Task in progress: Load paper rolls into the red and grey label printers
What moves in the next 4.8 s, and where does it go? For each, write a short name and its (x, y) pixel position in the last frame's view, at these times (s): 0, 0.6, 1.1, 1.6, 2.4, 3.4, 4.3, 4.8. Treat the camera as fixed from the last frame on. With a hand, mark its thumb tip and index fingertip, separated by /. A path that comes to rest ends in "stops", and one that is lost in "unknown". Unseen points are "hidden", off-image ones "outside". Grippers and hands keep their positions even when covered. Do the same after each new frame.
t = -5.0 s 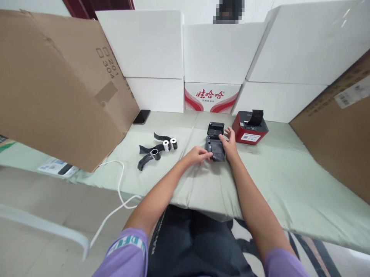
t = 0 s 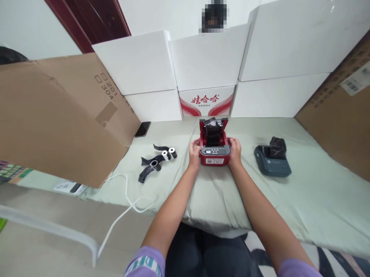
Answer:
black paper roll with white core: (213, 132) (214, 132) (214, 140) (206, 130) (172, 153) stops
thin black paper roll: (155, 165) (155, 165) (155, 165) (155, 165) hidden (199, 139) (211, 143) (213, 143)
left hand: (201, 146)/(198, 140) (203, 137)/(208, 137) (212, 136)/(212, 134) (205, 133)/(207, 122) (164, 144)/(161, 139) (198, 139)/(196, 136) (209, 143)/(210, 144) (208, 142)/(210, 143)

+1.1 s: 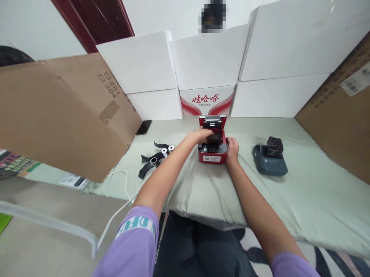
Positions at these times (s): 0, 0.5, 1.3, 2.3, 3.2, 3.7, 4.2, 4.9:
black paper roll with white core: (213, 138) (204, 128) (172, 150) stops
thin black paper roll: (155, 162) (155, 162) hidden (198, 137) (210, 142) stops
left hand: (211, 135)/(211, 133) (203, 131)/(206, 121) (164, 141)/(161, 137) (197, 137)/(195, 134) (207, 141)/(209, 142) (206, 141)/(208, 141) (207, 141)/(208, 141) (203, 141)/(202, 129)
right hand: (228, 138)/(225, 140) (227, 138)/(225, 140) (227, 137)/(225, 140) (227, 139)/(225, 140) (227, 137)/(225, 135) (227, 122)/(225, 117) (224, 132)/(223, 135) (222, 141)/(220, 129)

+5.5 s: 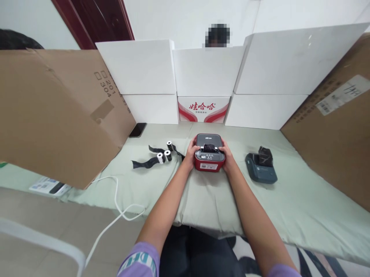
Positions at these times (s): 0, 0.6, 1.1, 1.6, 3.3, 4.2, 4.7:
grey label printer: (261, 169) (261, 169) (261, 169) (261, 169) (263, 169) (207, 157) (207, 157)
red label printer: (209, 153) (209, 153) (210, 154) (211, 154) (240, 135) stops
black paper roll with long tail: (265, 156) (265, 156) (265, 156) (265, 156) (266, 155) (209, 146) (209, 146)
left hand: (200, 146)/(199, 136) (200, 148)/(199, 136) (200, 148)/(199, 136) (205, 155)/(202, 138) (263, 186)/(254, 154) (206, 172)/(201, 148) (207, 170)/(202, 150)

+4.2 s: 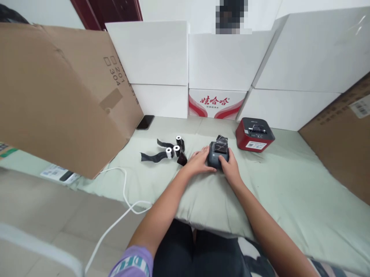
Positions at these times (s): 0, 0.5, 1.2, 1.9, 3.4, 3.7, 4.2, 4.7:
grey label printer: (218, 155) (218, 156) (218, 156) (219, 155) (221, 148) stops
black paper roll with long tail: (221, 144) (221, 144) (222, 143) (222, 140) (194, 120) (182, 132) (179, 135) (179, 135)
white paper roll with black tail: (180, 142) (180, 142) (180, 142) (180, 142) (180, 142) (180, 142) (179, 140) (187, 135)
left hand: (216, 171)/(212, 145) (217, 169)/(213, 148) (216, 169)/(212, 148) (217, 170)/(213, 146) (216, 168)/(214, 151) (211, 163)/(210, 146) (211, 161)/(211, 147) (216, 167)/(214, 149)
right hand: (220, 155)/(225, 146) (222, 155)/(227, 147) (222, 155)/(225, 147) (231, 142)/(227, 140) (191, 122)/(194, 116) (183, 134)/(182, 129) (175, 145)/(177, 141) (188, 138)/(185, 127)

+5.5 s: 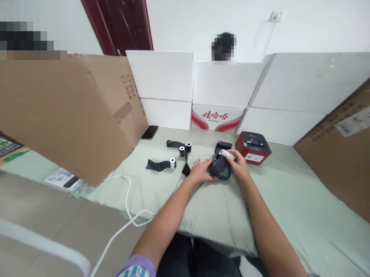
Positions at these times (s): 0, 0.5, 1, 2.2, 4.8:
grey label printer: (221, 165) (219, 166) (221, 165) (220, 167) (272, 180)
white paper roll with black tail: (228, 155) (222, 158) (221, 160) hidden hidden
left hand: (219, 182)/(215, 157) (216, 180)/(215, 158) (219, 181)/(215, 157) (219, 181)/(217, 156) (243, 145)/(241, 142)
right hand: (226, 156)/(226, 152) (223, 160)/(219, 156) (228, 153)/(233, 149) (225, 161)/(226, 153) (249, 153)/(252, 151)

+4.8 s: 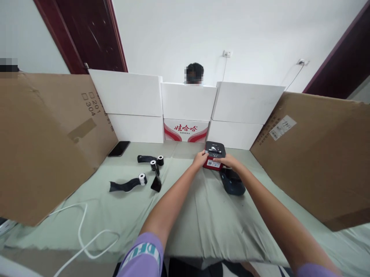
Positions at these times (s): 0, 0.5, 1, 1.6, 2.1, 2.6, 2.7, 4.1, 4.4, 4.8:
red label printer: (214, 155) (187, 168) stops
thin black paper roll: hidden (187, 163) (186, 165) (186, 162) (186, 162) (186, 163) (187, 162) (136, 170) (145, 172) (145, 172)
white paper roll with black tail: (142, 179) (142, 179) (142, 179) (142, 179) (142, 179) (142, 179) (142, 179) (142, 179) (142, 179) (140, 170)
left hand: (209, 153)/(208, 150) (178, 170)/(179, 164) (175, 167)/(177, 158) (175, 169)/(176, 159) (178, 165)/(181, 162) (180, 163)/(184, 166) (182, 164)/(184, 166) (134, 169)/(131, 169) (138, 166)/(134, 161) (143, 171)/(144, 165)
right hand: (213, 160)/(216, 158) (190, 179)/(192, 172) (200, 164)/(197, 166) stops

